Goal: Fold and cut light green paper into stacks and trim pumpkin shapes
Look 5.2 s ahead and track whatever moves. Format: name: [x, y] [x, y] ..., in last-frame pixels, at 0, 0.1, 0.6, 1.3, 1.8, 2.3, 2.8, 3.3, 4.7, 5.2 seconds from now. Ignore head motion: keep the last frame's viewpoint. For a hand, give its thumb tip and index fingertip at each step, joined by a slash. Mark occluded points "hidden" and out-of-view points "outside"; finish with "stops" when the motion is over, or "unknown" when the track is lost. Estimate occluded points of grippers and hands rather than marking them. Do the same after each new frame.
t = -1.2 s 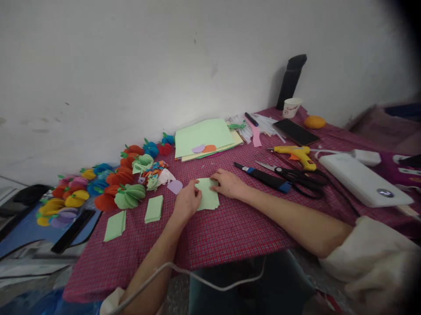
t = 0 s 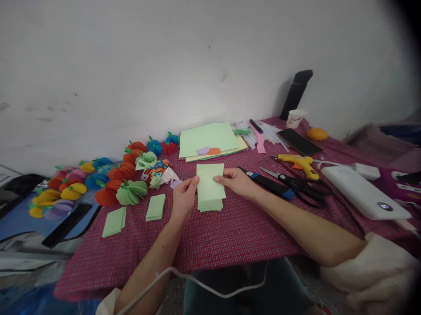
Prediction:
light green paper piece: [210, 182] [212, 181] [212, 184] [212, 191] [210, 192] [211, 193] [211, 194] [209, 193] [210, 200] [208, 198]
left hand: [199, 179]/[203, 183] [201, 180]/[205, 184] [206, 185]/[207, 191] [205, 186]/[208, 179] [203, 187]/[206, 184] [202, 188]/[204, 187] [207, 184]/[211, 187] [207, 185]/[209, 188] [210, 188]/[212, 191] [209, 187]/[210, 191]
right hand: [216, 179]/[213, 183] [217, 179]/[214, 181] [217, 179]/[220, 184] [220, 183]/[212, 182] [220, 184]/[212, 188] [222, 186]/[212, 190] [226, 190]/[211, 190] [217, 184]/[215, 182] [214, 192]/[218, 198] [221, 182]/[222, 188]

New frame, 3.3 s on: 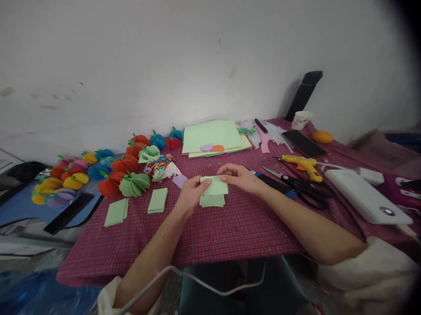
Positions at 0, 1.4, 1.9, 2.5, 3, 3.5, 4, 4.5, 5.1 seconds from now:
light green paper piece: [215, 187] [215, 194] [213, 193] [216, 197] [222, 185] [219, 177] [213, 173] [210, 190] [214, 198]
left hand: [211, 181]/[213, 183] [214, 183]/[216, 187] [212, 182]/[213, 187] [215, 185]/[217, 190] [207, 180]/[208, 187] [213, 181]/[214, 190] [207, 178]/[209, 185] [209, 180]/[211, 182] [216, 188]/[215, 190]
right hand: [222, 180]/[219, 178] [217, 188]/[221, 194] [225, 178]/[225, 184] [218, 185]/[220, 189] [225, 174]/[227, 177] [227, 168]/[227, 173] [223, 178]/[222, 185] [221, 193]/[223, 200] [219, 189]/[220, 194]

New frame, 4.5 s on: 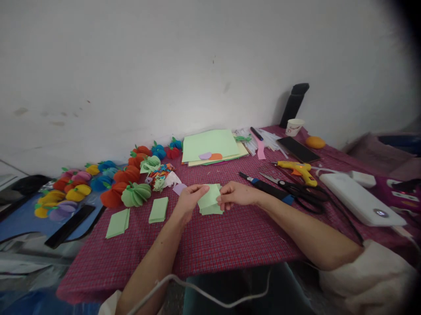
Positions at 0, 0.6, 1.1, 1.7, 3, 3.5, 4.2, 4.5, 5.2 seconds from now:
light green paper piece: [209, 198] [214, 205] [216, 200] [218, 201] [229, 192] [221, 208] [219, 208] [223, 203] [221, 208]
left hand: [207, 188]/[209, 190] [215, 195]/[214, 198] [210, 191]/[209, 195] [211, 193]/[211, 197] [205, 190]/[206, 196] [216, 199]/[213, 209] [217, 200]/[215, 208] [210, 196]/[210, 206] [217, 202]/[214, 212]
right hand: [219, 201]/[222, 207] [218, 196]/[219, 201] [223, 190]/[224, 193] [221, 191]/[222, 195] [225, 181]/[227, 187] [218, 196]/[219, 200] [221, 195]/[224, 199] [223, 190]/[226, 195] [220, 195]/[224, 199]

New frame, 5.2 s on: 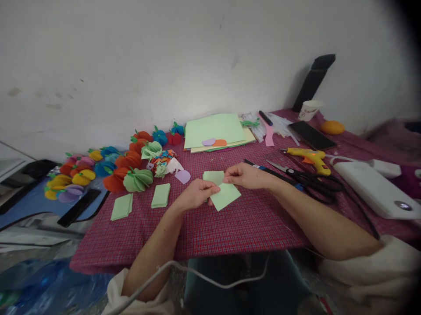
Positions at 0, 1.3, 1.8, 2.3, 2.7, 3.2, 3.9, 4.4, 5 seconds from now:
light green paper piece: [225, 196] [162, 186] [160, 193] stops
light green paper piece: [212, 177] [212, 177] [212, 177] [212, 177] [212, 177] [219, 185] [218, 170] [214, 163] [218, 172]
left hand: [220, 190]/[216, 200] [154, 187]/[155, 188] [153, 194]/[151, 194] [168, 194]/[161, 185] [177, 194]/[171, 184] [216, 176]/[220, 174] [196, 161]/[205, 176] [205, 167]/[206, 169] [213, 172]/[216, 172]
right hand: [224, 182]/[227, 187] [220, 179]/[219, 179] [220, 183]/[220, 183] [221, 181]/[221, 182] [221, 181]/[219, 181] [225, 195]/[222, 195] [226, 168]/[227, 171] [224, 171]/[226, 175] [223, 171]/[228, 176]

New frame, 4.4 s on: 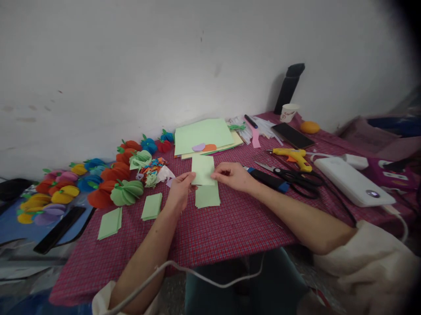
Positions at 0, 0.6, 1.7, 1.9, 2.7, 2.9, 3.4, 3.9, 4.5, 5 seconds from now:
light green paper piece: [203, 170] [207, 179] [212, 182] [212, 183] [213, 190] [212, 189] [212, 189] [214, 193] [212, 192] [211, 189]
left hand: [196, 174]/[197, 175] [204, 178]/[208, 178] [203, 182]/[206, 179] [203, 182]/[206, 180] [209, 181]/[211, 181] [209, 181]/[210, 182] [209, 181]/[210, 183] [211, 184]/[214, 189] [212, 183]/[215, 187] [210, 181]/[214, 183]

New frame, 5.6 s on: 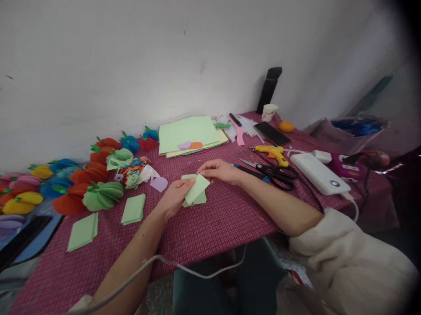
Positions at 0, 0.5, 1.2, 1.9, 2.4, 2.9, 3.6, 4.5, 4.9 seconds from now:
light green paper piece: [197, 189] [198, 191] [200, 195] [201, 181] [198, 189] [198, 193] [202, 185] [199, 194] [200, 194]
right hand: [202, 174]/[197, 175] [201, 176]/[200, 179] [199, 179]/[201, 182] [202, 167]/[205, 170] [198, 174]/[202, 178] [198, 180]/[200, 183] [202, 173]/[204, 175] [198, 181]/[200, 184] [202, 180]/[204, 182]

